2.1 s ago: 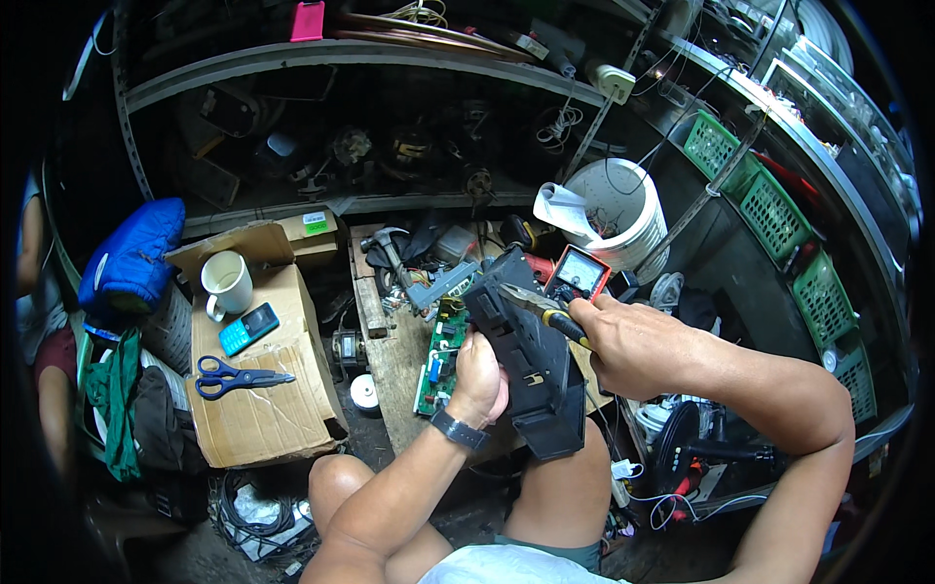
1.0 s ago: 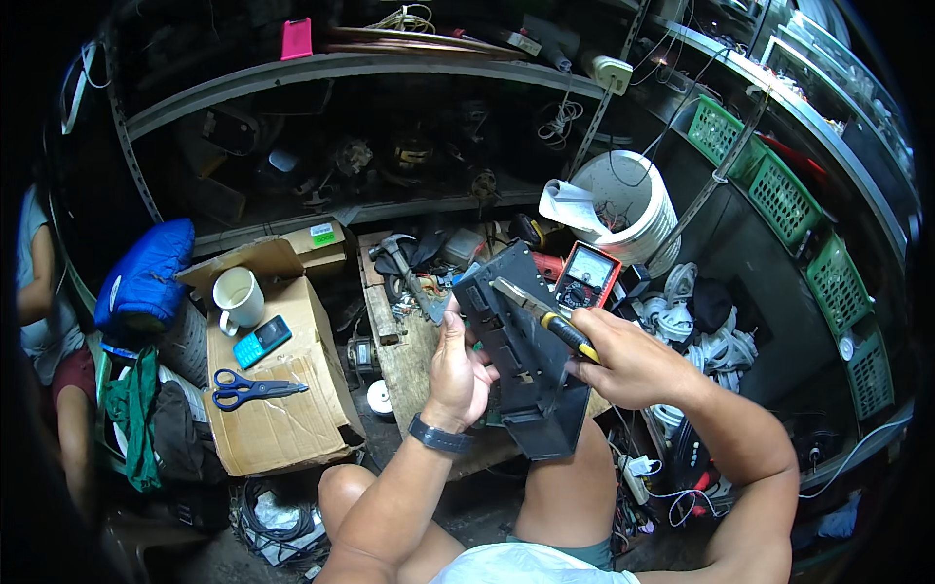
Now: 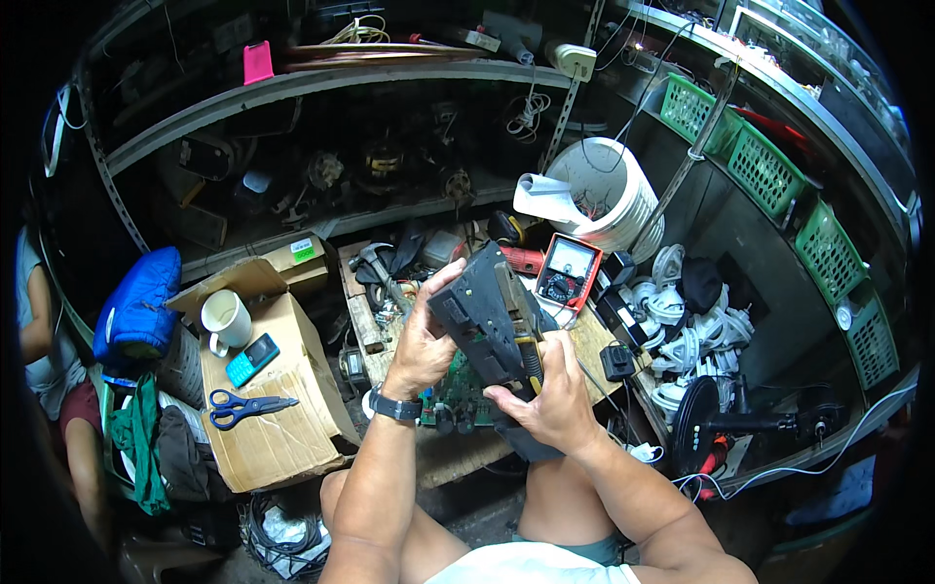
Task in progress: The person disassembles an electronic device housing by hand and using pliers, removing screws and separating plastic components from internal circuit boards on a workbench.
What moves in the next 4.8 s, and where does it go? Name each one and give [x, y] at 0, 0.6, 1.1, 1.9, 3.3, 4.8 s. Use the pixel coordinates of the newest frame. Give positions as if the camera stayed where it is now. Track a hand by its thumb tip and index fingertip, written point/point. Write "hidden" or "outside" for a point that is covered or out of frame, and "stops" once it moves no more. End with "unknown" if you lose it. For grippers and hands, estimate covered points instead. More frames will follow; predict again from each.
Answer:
black plastic device housing: [497, 336] [498, 338] [510, 351] [509, 351] [518, 354] [475, 355]
pliers with yellow and black handles: [523, 336] [535, 336] [541, 333] [532, 325] [535, 314] [513, 373]
left hand: [480, 326]/[461, 267] [472, 329]/[461, 273] [467, 327]/[465, 274] [468, 324]/[469, 273] [477, 325]/[470, 271] [434, 361]/[426, 328]
right hand: [496, 390]/[531, 344] [500, 391]/[540, 346] [551, 384]/[559, 348] [559, 376]/[565, 343] [578, 353]/[561, 321] [495, 420]/[525, 381]

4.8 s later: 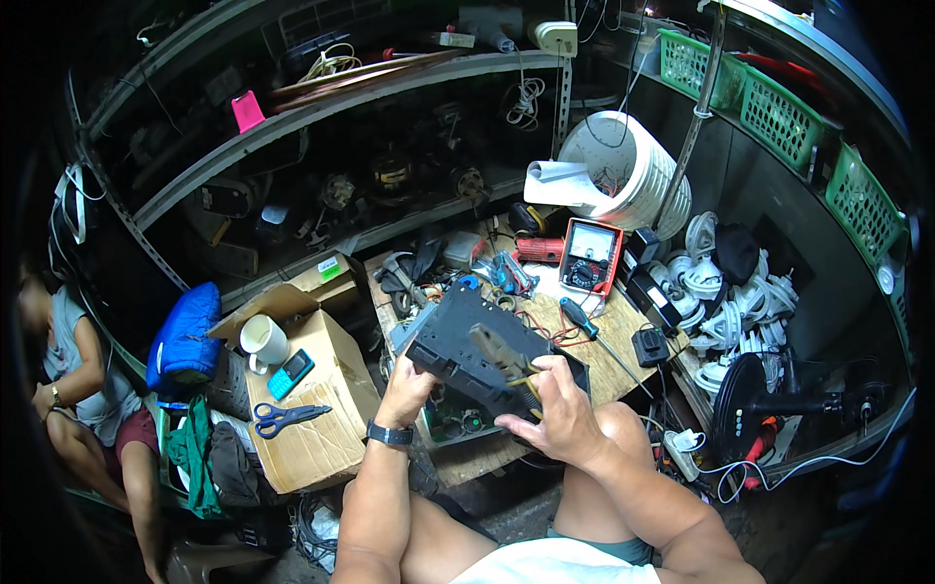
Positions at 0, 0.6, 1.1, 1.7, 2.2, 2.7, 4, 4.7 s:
black plastic device housing: [485, 355] [500, 365] [487, 373] [488, 382] stops
pliers with yellow and black handles: [519, 371] [504, 263] [491, 265] [539, 321] [542, 336] [541, 330] [548, 313] [526, 323]
left hand: [447, 363]/[442, 331] [466, 388]/[456, 343] [446, 348]/[444, 312] [453, 356]/[461, 323] [457, 349]/[462, 320] [459, 358]/[469, 334] [451, 363]/[469, 344] [456, 356]/[459, 335]
right hand: [504, 418]/[531, 379] [504, 319]/[506, 284] [489, 329]/[489, 281] [557, 360]/[561, 329] [573, 368]/[563, 338] [570, 357]/[563, 332] [582, 334]/[571, 316] [556, 348]/[547, 325]

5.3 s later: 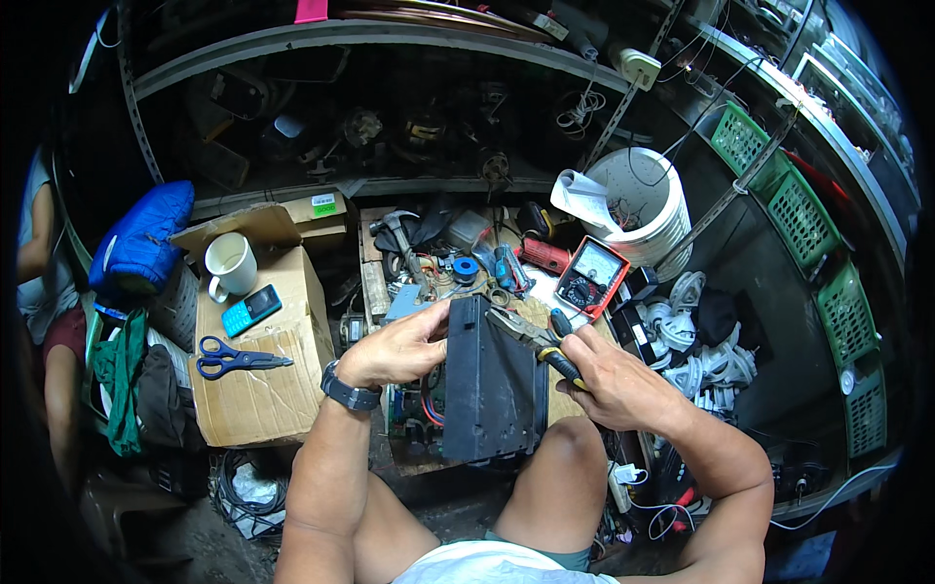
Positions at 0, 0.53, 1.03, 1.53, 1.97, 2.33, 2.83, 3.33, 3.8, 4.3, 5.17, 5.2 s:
black plastic device housing: [492, 380] [486, 380] [486, 381] [473, 387] [477, 386] [485, 382] [490, 381] [489, 379] [491, 379] [487, 374] [485, 341] [477, 340]
pliers with yellow and black handles: [542, 345] [536, 340] [532, 333] [519, 366] [526, 351] [546, 330] [548, 307] [551, 304] [546, 303] [521, 302] [539, 358] [522, 372]
left hand: [470, 340]/[479, 314] [459, 344]/[479, 322] [446, 349]/[470, 330] [439, 349]/[463, 330] [445, 348]/[467, 329] [456, 347]/[479, 328] [466, 348]/[488, 327] [468, 347]/[492, 324] [471, 350]/[493, 327] [465, 345]/[484, 329] [459, 389]/[479, 342] [457, 392]/[479, 351]
right hand: [567, 388]/[569, 357] [577, 373]/[564, 346] [571, 359]/[566, 336] [539, 408]/[541, 375] [555, 398]/[551, 365] [596, 361]/[580, 329] [593, 337]/[583, 297] [601, 338]/[594, 301] [597, 333]/[577, 292] [571, 305]/[551, 274] [483, 421]/[530, 366] [473, 429]/[523, 373]

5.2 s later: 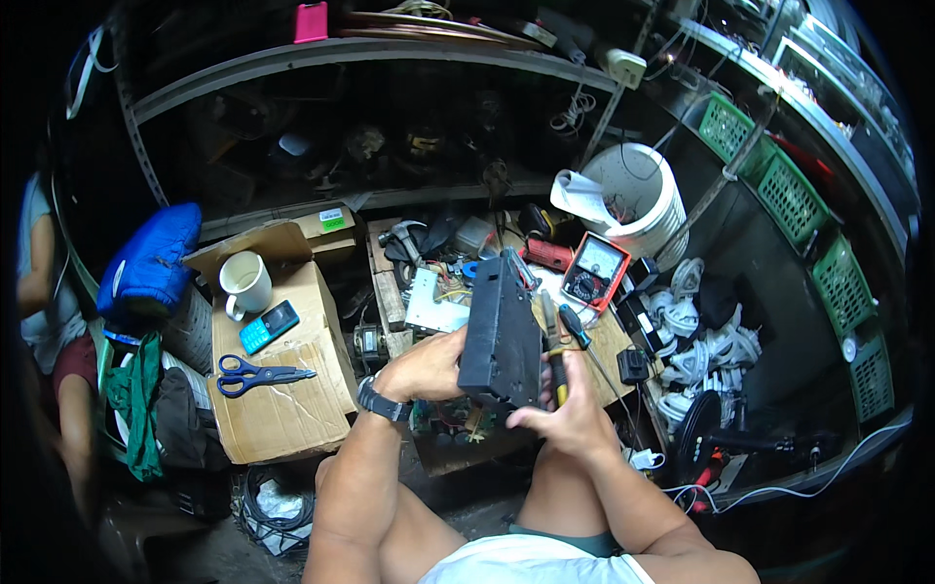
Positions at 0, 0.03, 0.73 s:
black plastic device housing: [501, 336] [494, 336] [600, 346]
pliers with yellow and black handles: [554, 347] [539, 363] [675, 339]
green circuit board with metal bracket: [441, 401] [441, 401] [495, 379]
left hand: [481, 384]/[495, 338] [479, 387]/[495, 346] [506, 389]/[495, 351]
right hand: [506, 412]/[545, 356] [497, 421]/[540, 364] [643, 356]/[660, 340]

